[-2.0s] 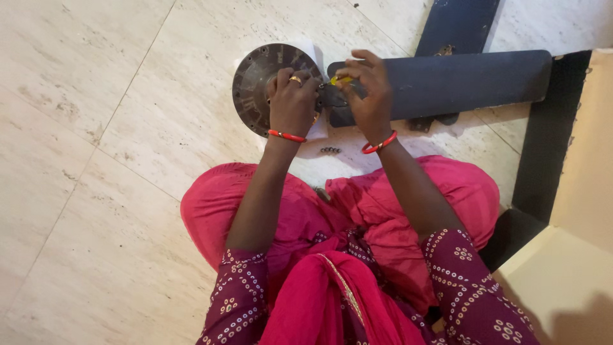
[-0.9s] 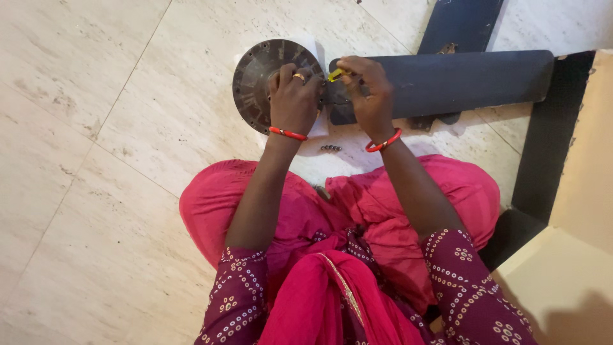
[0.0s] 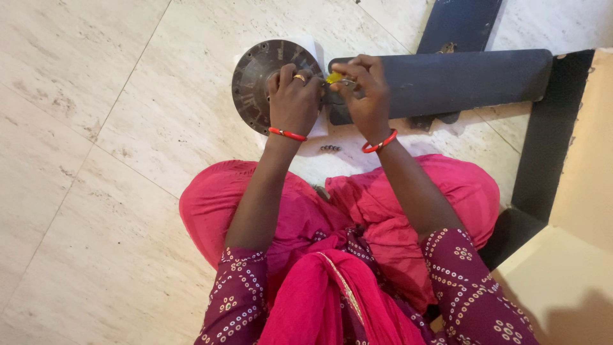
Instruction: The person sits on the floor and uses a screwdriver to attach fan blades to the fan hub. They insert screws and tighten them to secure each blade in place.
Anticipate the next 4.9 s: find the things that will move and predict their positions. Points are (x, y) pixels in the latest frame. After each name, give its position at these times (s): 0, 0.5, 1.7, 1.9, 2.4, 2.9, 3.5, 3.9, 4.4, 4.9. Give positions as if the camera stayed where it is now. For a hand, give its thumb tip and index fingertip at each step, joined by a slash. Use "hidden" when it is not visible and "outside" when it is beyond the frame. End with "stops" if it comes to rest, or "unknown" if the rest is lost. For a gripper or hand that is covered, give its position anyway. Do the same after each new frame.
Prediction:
left hand: (317, 89)/(318, 86) (333, 111)/(329, 103) (331, 116)/(323, 86) (335, 126)/(323, 90) (336, 125)/(323, 92) stops
right hand: (337, 83)/(338, 69) (338, 83)/(335, 65) (334, 89)/(332, 75) (342, 83)/(337, 71) (334, 90)/(333, 77) (335, 88)/(334, 78) (335, 92)/(334, 85) (338, 93)/(329, 80) (338, 88)/(336, 77) (348, 86)/(347, 77)

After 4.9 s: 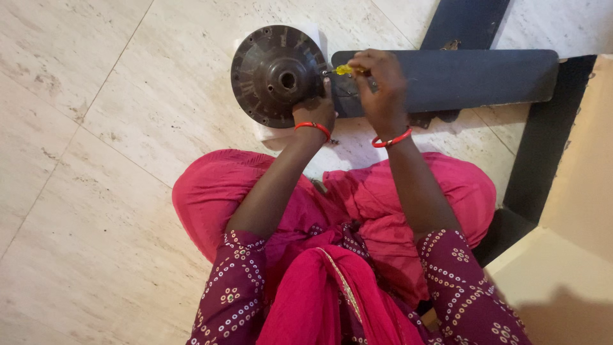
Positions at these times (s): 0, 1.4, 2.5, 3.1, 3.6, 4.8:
yellow-handled screwdriver: (342, 70) (345, 80) (351, 56) (323, 60) (322, 59) (372, 85)
dark fan blade: (443, 80) (444, 81) (439, 79) (441, 74) (441, 74) (437, 64)
left hand: (335, 114)/(324, 80) (335, 113)/(325, 77) (322, 97)/(319, 80) (325, 105)/(323, 110) (322, 104)/(323, 106) (315, 88)/(316, 71)
right hand: (353, 73)/(353, 64) (352, 90)/(351, 76) (356, 61)/(364, 53) (320, 65)/(327, 59) (320, 70)/(326, 56) (364, 94)/(375, 81)

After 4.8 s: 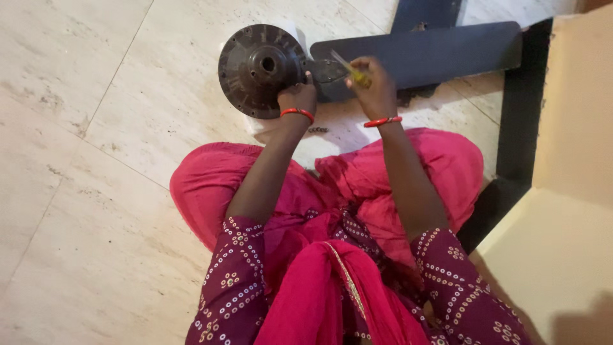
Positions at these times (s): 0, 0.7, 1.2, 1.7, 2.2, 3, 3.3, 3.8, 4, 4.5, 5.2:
yellow-handled screwdriver: (354, 72) (337, 114) (338, 114) (340, 111) (346, 102) (379, 96) (390, 95) (393, 91) (396, 97) (399, 104) (393, 106)
left hand: (305, 87)/(305, 72) (310, 107)/(309, 92) (308, 110)/(311, 89) (309, 113)/(308, 90) (313, 100)/(311, 95) (378, 127)/(396, 111) (316, 54)/(309, 16) (311, 64)/(303, 36) (314, 66)/(304, 43) (304, 63)/(279, 34) (264, 90)/(253, 96)
right hand: (348, 81)/(357, 67) (340, 121)/(343, 117) (340, 123)/(337, 119) (347, 118)/(342, 115) (341, 105)/(347, 105) (373, 81)/(371, 88) (378, 89)/(373, 82) (379, 86)/(377, 75) (381, 91)/(379, 83) (386, 95)/(389, 91) (384, 94)/(385, 97)

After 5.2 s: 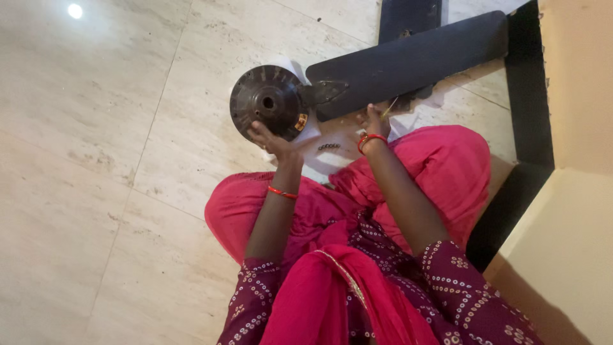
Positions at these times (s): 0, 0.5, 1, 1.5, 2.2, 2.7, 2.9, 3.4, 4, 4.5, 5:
yellow-handled screwdriver: (383, 115) (382, 115) (353, 139) (342, 138) (351, 121) (358, 107) (356, 108) (323, 99) (305, 94) (301, 97) (299, 99)
dark fan blade: (407, 64) (407, 64) (407, 64) (407, 64) (407, 64) (407, 64) (407, 64) (397, 57) (394, 57) (392, 56) (388, 61)
small metal screw: hidden hidden hidden hidden (310, 139) (334, 100) (329, 104) (301, 101) hidden hidden hidden
left hand: (256, 123)/(251, 130) (244, 126)/(254, 111) (237, 116)/(249, 103) (238, 117)/(249, 106) (239, 116)/(247, 118) (312, 121)/(312, 114) (317, 117)/(316, 111) (313, 113)/(317, 107) (314, 114)/(319, 107) (312, 116)/(320, 110) (329, 122)/(320, 116)
right hand: (371, 106)/(374, 108) (369, 106)/(375, 107) (360, 110)/(359, 117) (313, 146)/(312, 144) (313, 141)/(312, 140) (343, 100)/(341, 94) (338, 105)/(340, 98) (315, 103)/(311, 95) (305, 94)/(301, 93) (305, 97)/(307, 96) (309, 100)/(308, 98)

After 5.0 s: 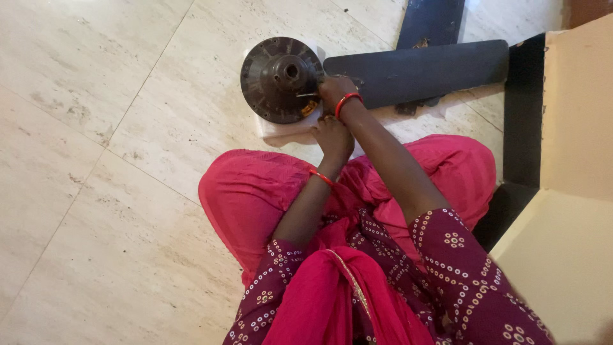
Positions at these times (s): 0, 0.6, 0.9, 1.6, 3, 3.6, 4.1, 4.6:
yellow-handled screwdriver: (316, 94) (315, 96) (319, 97) (376, 101) (345, 100) (338, 96) (333, 94) (327, 92)
left hand: (345, 124)/(336, 115) (348, 119)/(343, 105) (349, 116)/(343, 102) (348, 151)/(346, 115) (308, 88)/(315, 80) (309, 88)/(317, 78) (320, 95)/(326, 77) (322, 96)/(326, 78)
right hand: (326, 97)/(325, 95) (324, 95)/(326, 95) (326, 91)/(327, 91) (381, 112)/(381, 98) (351, 103)/(357, 91) (347, 102)/(349, 83) (334, 105)/(325, 93) (337, 105)/(325, 96)

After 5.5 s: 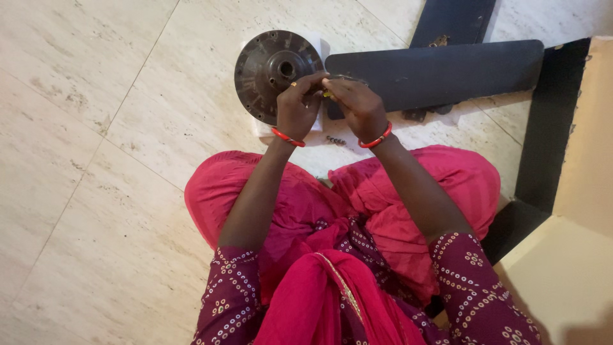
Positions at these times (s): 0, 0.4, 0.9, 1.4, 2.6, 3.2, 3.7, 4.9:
left hand: (320, 92)/(323, 74) (320, 92)/(323, 73) (318, 92)/(324, 72) (323, 94)/(315, 61) (329, 100)/(318, 59) (327, 99)/(327, 81) (328, 103)/(325, 67) (326, 104)/(327, 88)
right hand: (334, 97)/(326, 82) (341, 100)/(325, 86) (329, 100)/(330, 82) (330, 98)/(329, 83) (324, 103)/(327, 88) (325, 106)/(327, 89) (327, 103)/(323, 91) (322, 103)/(336, 94)

